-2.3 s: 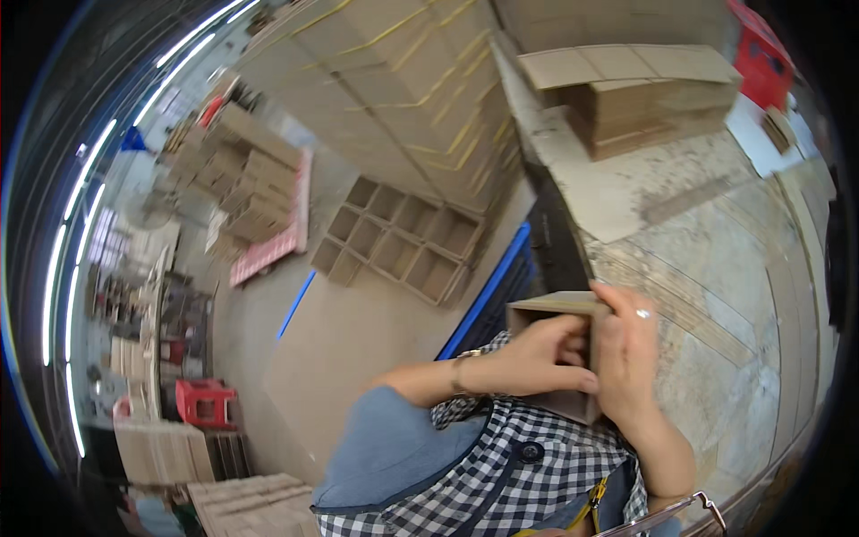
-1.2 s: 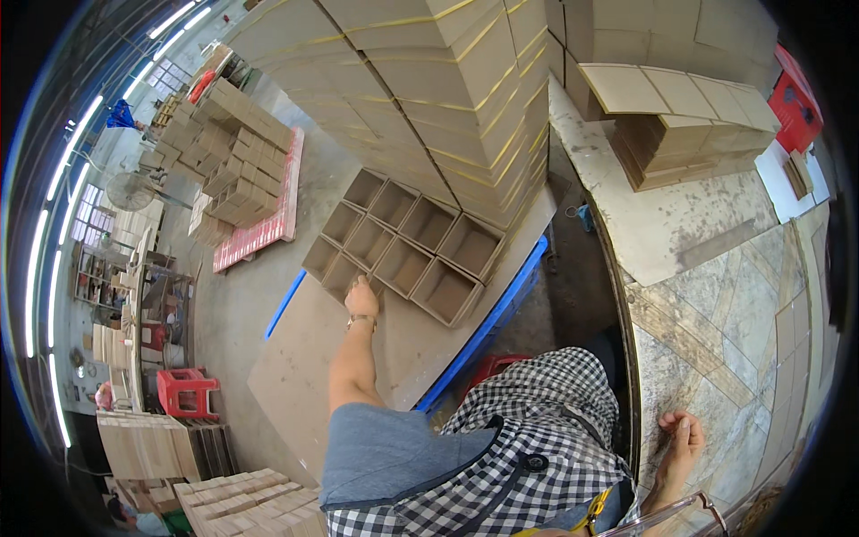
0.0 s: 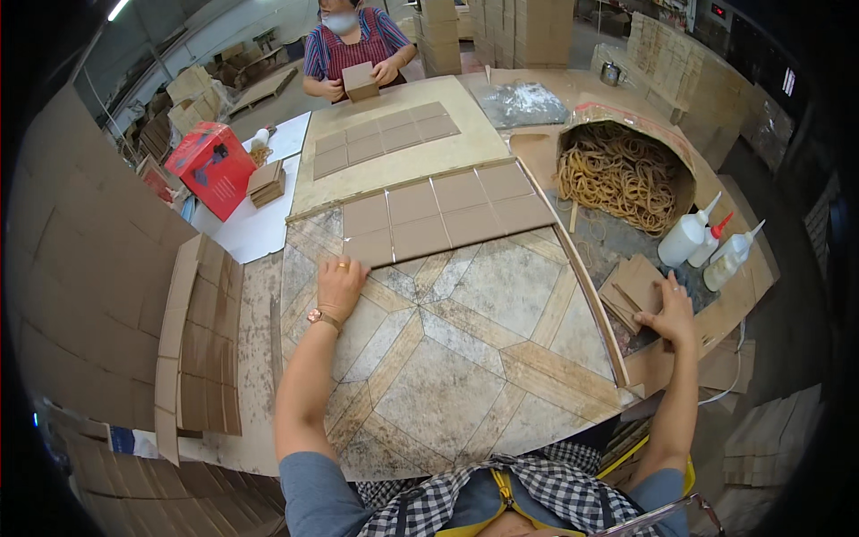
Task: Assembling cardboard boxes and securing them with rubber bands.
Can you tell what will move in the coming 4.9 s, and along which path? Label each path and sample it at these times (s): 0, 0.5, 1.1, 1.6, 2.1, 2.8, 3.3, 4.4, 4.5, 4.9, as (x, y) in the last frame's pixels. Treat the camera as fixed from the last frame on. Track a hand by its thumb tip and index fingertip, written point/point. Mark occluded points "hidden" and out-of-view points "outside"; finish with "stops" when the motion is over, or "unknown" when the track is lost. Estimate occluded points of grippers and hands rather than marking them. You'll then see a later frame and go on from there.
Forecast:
creased cardboard strip folded into a box: (450, 230) (445, 230) (436, 450) (450, 444) (451, 449) (464, 443) (510, 424) (473, 425) (471, 425) (476, 446)
small cardboard square: (639, 286) (659, 282) (483, 397) (411, 442) (412, 449) hidden hidden hidden hidden hidden
yellow rubber band: hidden hidden hidden hidden hidden hidden hidden (598, 235) (597, 230) (426, 410)
left hand: (365, 278)/(353, 261) (343, 247)/(355, 242) (343, 487)/(345, 473) (364, 484)/(367, 469) (370, 485)/(368, 469) (402, 480)/(377, 440) (448, 448)/(426, 403) (440, 441)/(436, 420) (443, 445)/(437, 422) (444, 423)/(430, 391)
right hand: (640, 322)/(660, 278) (668, 288)/(673, 264) (520, 405)/(505, 397) (433, 452)/(412, 446) (432, 464)/(420, 458) (555, 415)/(555, 414) (545, 451)/(559, 430) (594, 245)/(597, 235) (594, 233)/(598, 227) (430, 413)/(428, 404)

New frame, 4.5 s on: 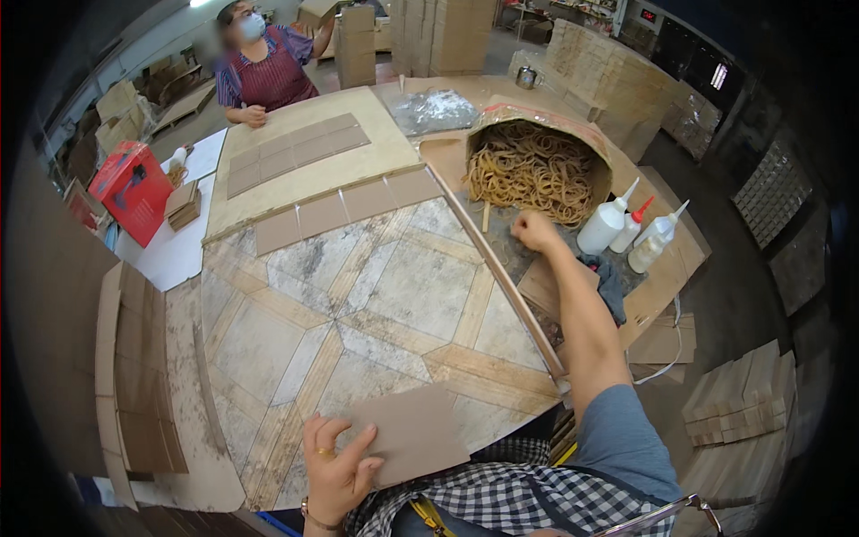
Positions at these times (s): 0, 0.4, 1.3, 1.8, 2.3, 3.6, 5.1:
creased cardboard strip folded into a box: (405, 432) (407, 458) (420, 431) (409, 403) (401, 412) (418, 400) outside
yellow rubber band: (514, 228) (354, 422) (414, 405) (395, 361) (411, 418) hidden hidden
left hand: (381, 456)/(370, 434) (376, 434)/(355, 403) (371, 406)/(366, 385) (352, 384)/(349, 357) (355, 414)/(332, 377) (355, 460)/(349, 442) outside
right hand: (511, 232)/(515, 226) (359, 424)/(355, 416) (449, 383)/(435, 362) (444, 345)/(429, 336) (453, 415)/(463, 403) (495, 409)/(491, 397) (273, 536)/(256, 517)

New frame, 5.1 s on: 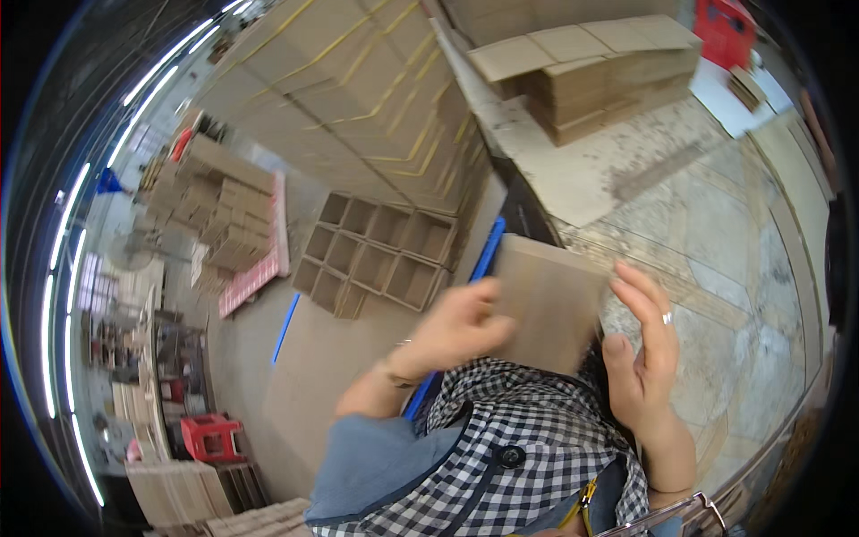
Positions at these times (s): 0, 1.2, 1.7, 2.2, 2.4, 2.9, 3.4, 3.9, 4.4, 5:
creased cardboard strip folded into a box: (802, 294) (802, 294) (802, 294) (809, 300) (811, 279) (802, 287) (655, 356) (665, 383) (671, 388) (692, 396)
small cardboard square: (719, 527) (719, 527) (719, 527) (719, 526) (726, 520) (725, 526) (749, 460) (686, 353) (683, 346) hidden
left hand: (512, 323)/(518, 301) (438, 235)/(426, 235) (734, 187)/(747, 176) (780, 244)/(779, 230) (791, 228)/(778, 224) (766, 199)/(768, 207) (566, 270)/(578, 271) (586, 313)/(596, 322) (609, 365)/(614, 328) (649, 371)/(694, 322)
right hand: (617, 330)/(622, 293) (710, 483)/(718, 477) (688, 528)/(712, 532) (686, 536)/outside (693, 533)/(729, 529) unknown

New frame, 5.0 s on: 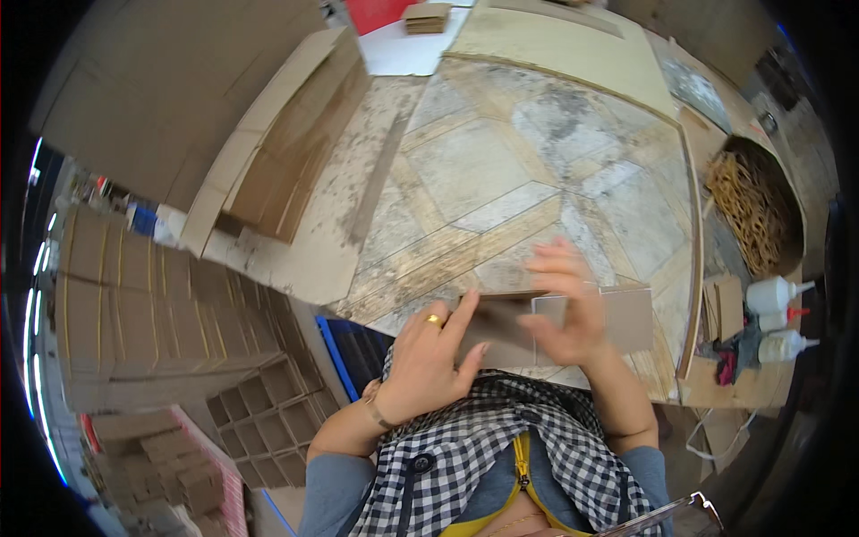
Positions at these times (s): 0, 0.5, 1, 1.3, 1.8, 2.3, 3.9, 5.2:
creased cardboard strip folded into a box: (534, 329) (581, 358) (624, 320) (608, 315) (595, 314) (598, 320) (578, 332) (590, 302)
yellow rubber band: hidden hidden hidden hidden hidden (713, 203) (594, 294) hidden
left hand: (478, 351)/(470, 291) (511, 348)/(538, 288) (581, 323)/(593, 266) (580, 319)/(577, 244) (567, 312)/(573, 282) (564, 309)/(580, 274) (550, 275)/(564, 243) (562, 251)/(560, 273)
right hand: (545, 295)/(547, 279) (635, 401)/(626, 397) (635, 353)/(671, 328) (605, 367)/(649, 325) (708, 256)/(708, 252) (710, 203)/(711, 205) (631, 288)/(622, 272) (658, 266)/(628, 276)

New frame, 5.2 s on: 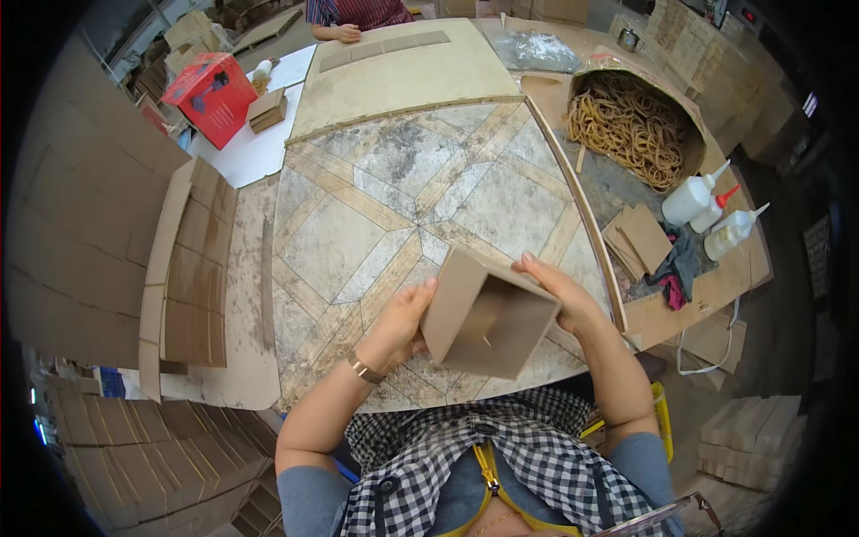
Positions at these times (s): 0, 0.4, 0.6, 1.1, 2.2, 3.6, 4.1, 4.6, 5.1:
creased cardboard strip folded into a box: (489, 314) (476, 327) (472, 326) (470, 328) (485, 315) (258, 498) (378, 500) (363, 497) hidden
yellow rubber band: hidden hidden hidden (655, 167) (483, 361) hidden hidden hidden hidden
left hand: (433, 285)/(443, 304) (426, 310)/(413, 272) (439, 320)/(436, 281) (441, 307)/(435, 257) (404, 364)/(411, 328) (257, 503)/(229, 487) (361, 513)/(351, 512) (337, 506)/(336, 512) (262, 466)/(246, 458)
right hand: (533, 254)/(515, 274) (596, 267)/(595, 265) (657, 248)/(654, 249) (642, 175)/(648, 177) (561, 350)/(562, 321) (354, 378)/(329, 350) (386, 334)/(374, 334) (400, 349)/(384, 351) (597, 223)/(593, 209)

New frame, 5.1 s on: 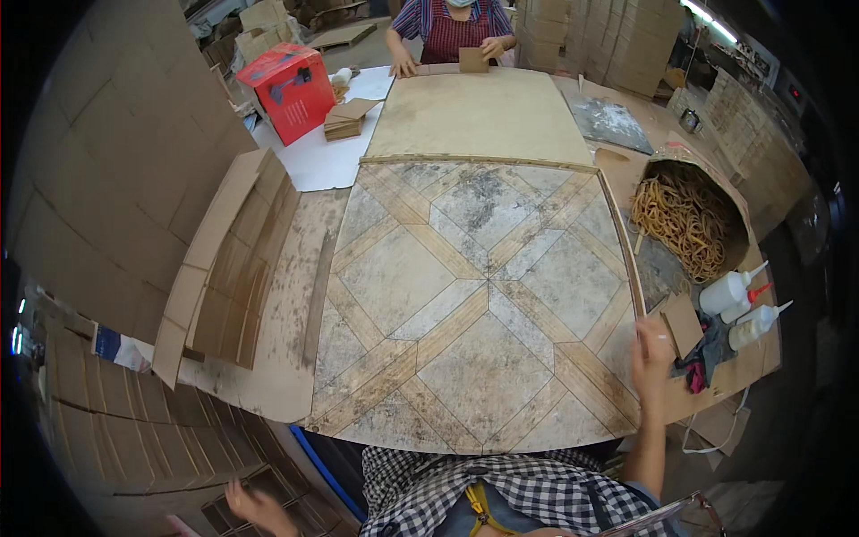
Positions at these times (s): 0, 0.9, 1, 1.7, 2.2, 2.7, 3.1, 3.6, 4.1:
bunch of flat creased cardboard strips: (201, 255) (210, 231) (257, 236) (426, 276) (221, 225) (219, 228) (370, 234) (522, 243) (518, 213)
left hand: (253, 486)/(239, 476) (220, 275)/(192, 236) (257, 290)/(232, 238) (437, 304)/(424, 251) (232, 249)/(203, 224) (232, 253)/(206, 215) (357, 279)/(354, 208) (505, 278)/(531, 216) (459, 235)/(486, 190)
right hand: (636, 347)/(637, 333) (677, 346)/(703, 316) (677, 347)/(696, 318) (675, 338)/(689, 320) (673, 335)/(689, 318) (660, 329)/(669, 310) (618, 332)/(625, 307) (589, 288)/(579, 217) (590, 245)/(568, 193)

